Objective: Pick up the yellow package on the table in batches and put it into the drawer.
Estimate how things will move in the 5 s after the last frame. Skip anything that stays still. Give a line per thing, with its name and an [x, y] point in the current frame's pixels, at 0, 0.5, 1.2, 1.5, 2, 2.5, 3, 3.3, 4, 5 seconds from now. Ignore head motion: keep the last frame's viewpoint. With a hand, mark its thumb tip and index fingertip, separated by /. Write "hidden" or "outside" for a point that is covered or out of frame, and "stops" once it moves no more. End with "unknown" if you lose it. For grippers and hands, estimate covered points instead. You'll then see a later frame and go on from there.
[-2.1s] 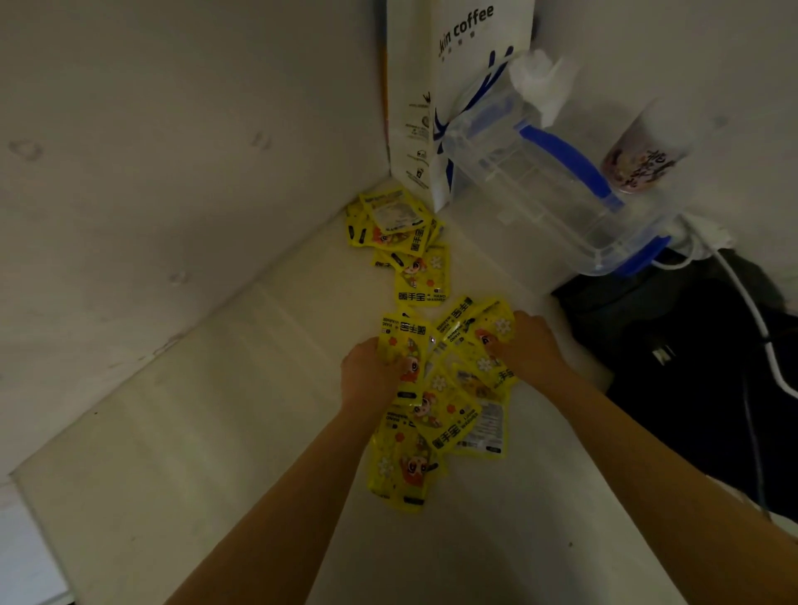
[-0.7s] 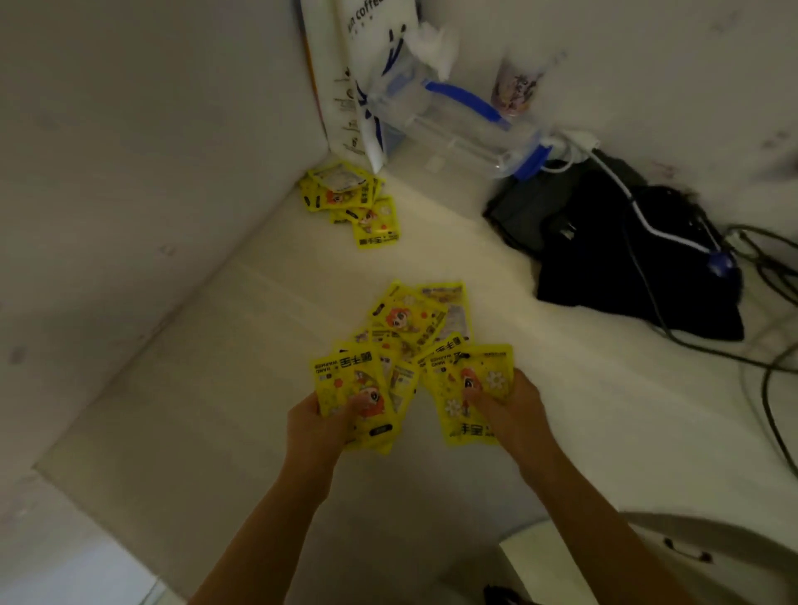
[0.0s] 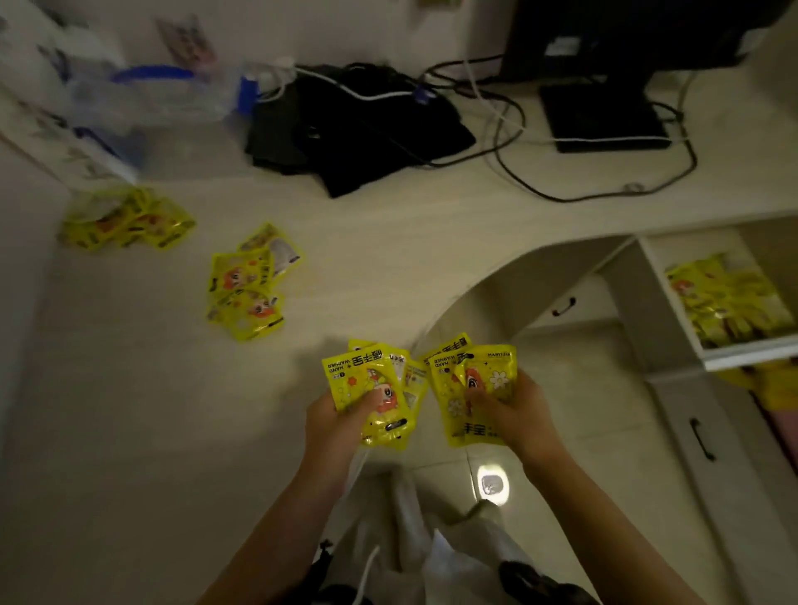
bunch of yellow packets: [374, 392] [581, 455] [775, 424] [786, 355] [751, 297] [723, 297] [712, 319] [705, 319] stops
bunch of yellow packets: [473, 390] [703, 521] outside outside outside outside [762, 313] [755, 312] stops
left hand: [380, 395]/[376, 386] [602, 467]/[598, 457] outside outside [781, 296]/[771, 289] [749, 286]/[736, 285] [735, 310]/[716, 312] [714, 318]/[697, 323] [756, 315]/[746, 311] [589, 509]/[576, 496]
right hand: [469, 393]/[477, 380] [720, 527]/[727, 515] outside outside outside outside [791, 307]/[776, 305] outside/[797, 306] outside [629, 405]/[621, 409]

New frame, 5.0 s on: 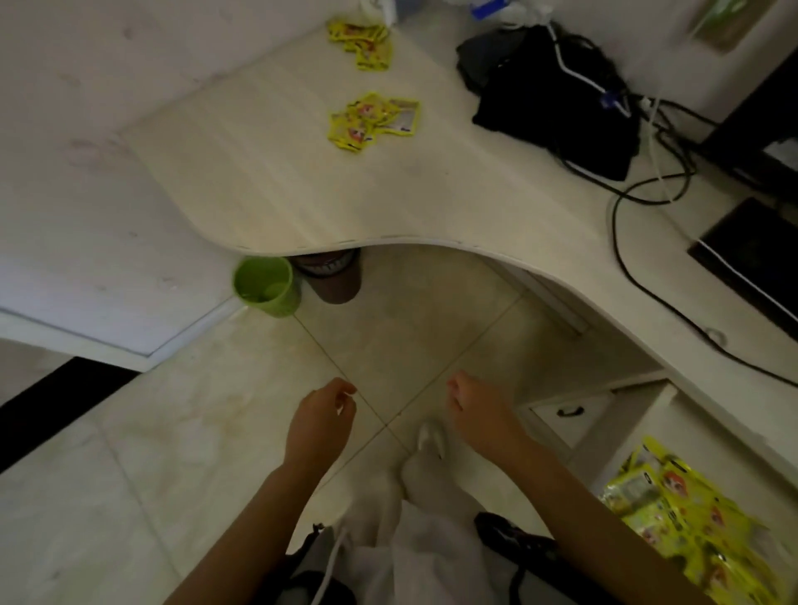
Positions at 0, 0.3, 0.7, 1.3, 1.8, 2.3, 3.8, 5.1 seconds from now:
bunch of yellow packets: [349, 132] [349, 132] [349, 132] [349, 132] [353, 127] [354, 137] [345, 136] [361, 14]
bunch of yellow packets: [384, 115] [384, 115] [384, 115] [384, 115] [384, 119] [388, 137] [403, 146] [370, 73]
left hand: [349, 394]/[354, 386] [331, 312]/[336, 307] [318, 225]/[323, 225] [306, 147]/[313, 148] [352, 113]/[336, 106] [357, 125]/[337, 116] [341, 121]/[333, 127] [360, 9]/[352, 0]
right hand: [451, 388]/[448, 392] [417, 300]/[416, 308] [385, 198]/[385, 200] [368, 138]/[370, 142] [370, 97]/[382, 94] [372, 119]/[390, 103] [385, 116]/[410, 119] [362, 41]/[374, 34]

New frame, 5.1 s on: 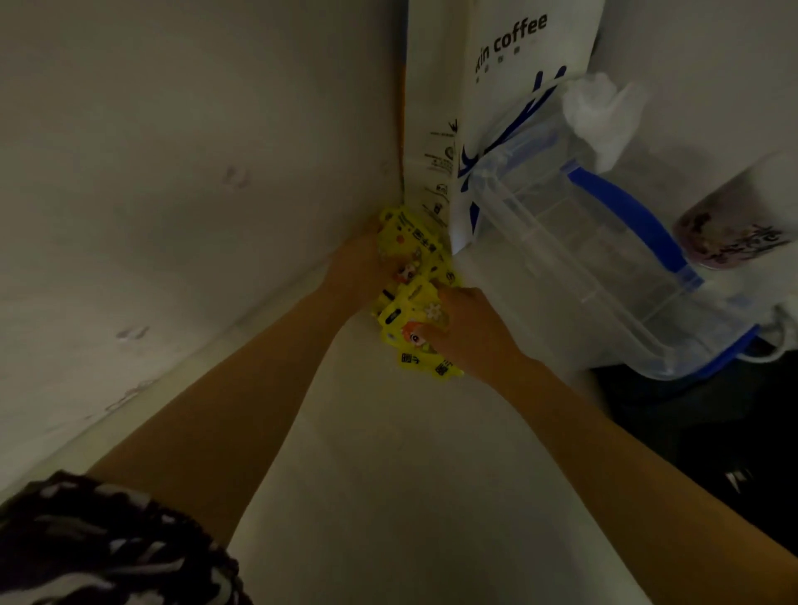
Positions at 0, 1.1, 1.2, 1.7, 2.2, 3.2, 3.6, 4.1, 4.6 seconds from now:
bunch of yellow packets: [409, 250] [323, 491] [321, 470] [341, 464] [337, 473] outside outside outside outside
bunch of yellow packets: [416, 319] [450, 526] [444, 504] [425, 460] [458, 469] outside outside outside hidden
left hand: [409, 256]/[393, 225] [328, 490]/[309, 472] [323, 466]/[300, 444] [343, 462]/[313, 472] [331, 480]/[312, 485] outside outside outside outside
right hand: [411, 325]/[432, 287] [439, 526]/[449, 465] [440, 512]/[461, 479] [413, 474]/[409, 406] [450, 483]/[470, 442] outside outside outside unknown

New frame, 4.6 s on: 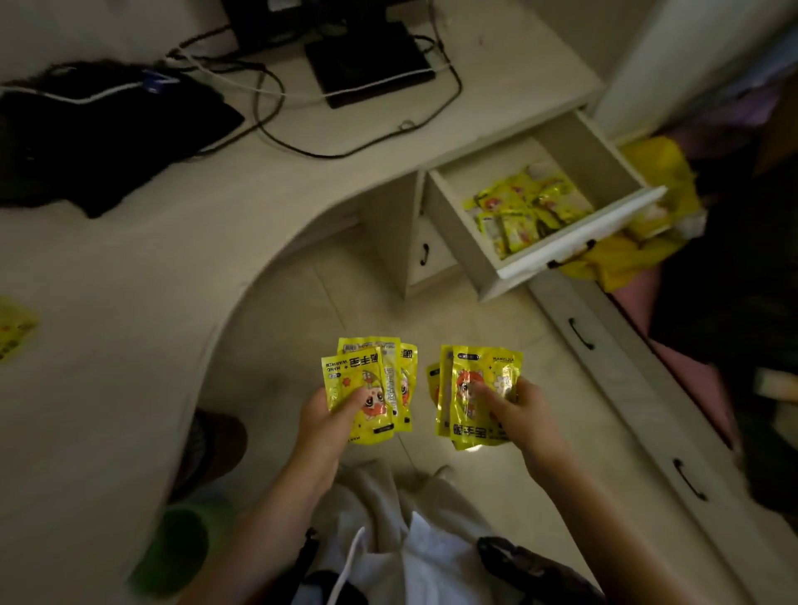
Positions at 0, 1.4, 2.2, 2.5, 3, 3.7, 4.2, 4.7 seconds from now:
bunch of yellow packets: [370, 388] [539, 202] [505, 224] [501, 234] stops
bunch of yellow packets: [478, 395] [634, 192] [563, 196] [545, 214] [531, 209] stops
left hand: [365, 389]/[365, 384] [546, 196]/[541, 192] [511, 212]/[502, 216] [505, 225]/[496, 228] [500, 232]/[495, 238] [527, 218]/[515, 220] [510, 319]/[500, 315] [439, 471]/[427, 467]
right hand: [473, 378]/[479, 379] [643, 166]/[643, 171] [559, 179]/[560, 178] [543, 197]/[543, 202] [572, 185]/[564, 189] [578, 170]/[564, 178] [522, 246]/[513, 252] [438, 367]/[423, 370]

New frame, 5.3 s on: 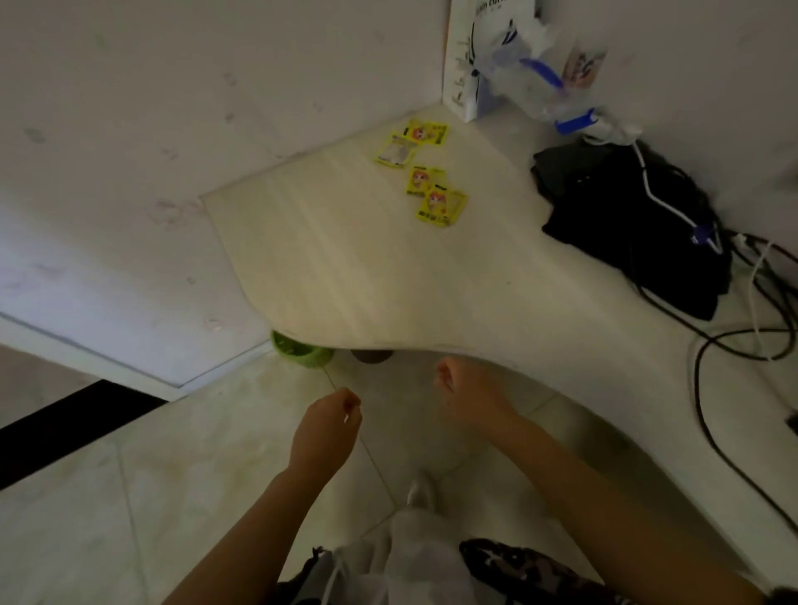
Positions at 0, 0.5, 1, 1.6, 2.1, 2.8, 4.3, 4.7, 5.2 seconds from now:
pair of yellow packets: [424, 181] [424, 181] [424, 181] [427, 178] [417, 186] [399, 139] [379, 189] [379, 221] [342, 276]
pair of yellow packets: [441, 206] [441, 206] [441, 206] [443, 208] [449, 205] [432, 127] [448, 183] [432, 248] [393, 321]
left hand: [354, 401]/[357, 399] [366, 278]/[369, 277] [375, 205]/[376, 205] [427, 175]/[403, 169] [416, 189]/[403, 182] [397, 139]/[389, 138] [379, 190]/[371, 188] [377, 222]/[372, 215] [341, 275]/[338, 265]
right hand: [440, 373]/[439, 372] [440, 254]/[439, 255] [444, 206]/[460, 209] [432, 205]/[468, 192] [450, 206]/[461, 199] [437, 124]/[441, 121] [443, 178]/[450, 177] [427, 242]/[436, 240] [391, 311]/[407, 313]

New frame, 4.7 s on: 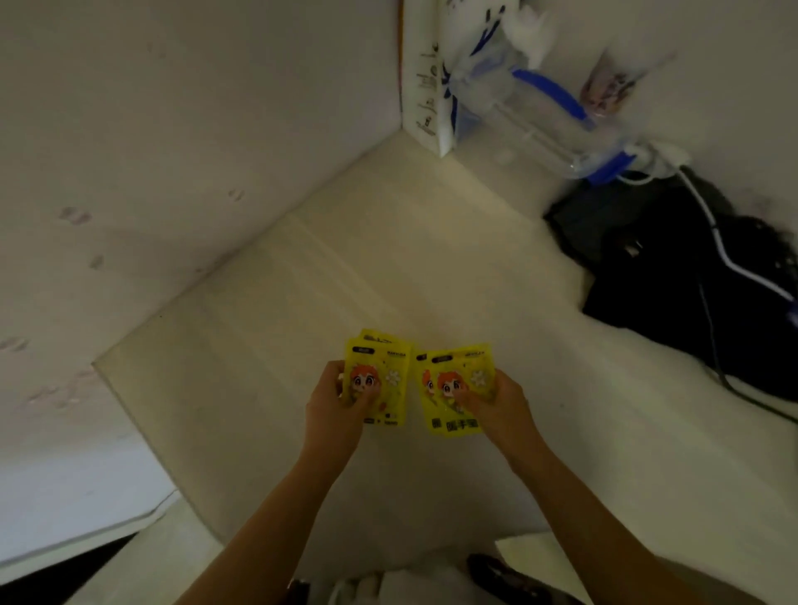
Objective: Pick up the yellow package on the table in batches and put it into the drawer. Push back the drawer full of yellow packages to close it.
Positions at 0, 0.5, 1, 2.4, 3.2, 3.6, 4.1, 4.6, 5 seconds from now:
pair of yellow packets: [378, 378] [347, 519] outside outside outside outside outside stops
pair of yellow packets: [456, 390] [443, 565] outside outside outside outside outside stops
left hand: [378, 385]/[366, 374] [353, 515]/[343, 492] outside outside outside outside outside outside outside
right hand: [451, 391]/[459, 375] [443, 557]/[464, 545] outside outside outside outside outside outside outside

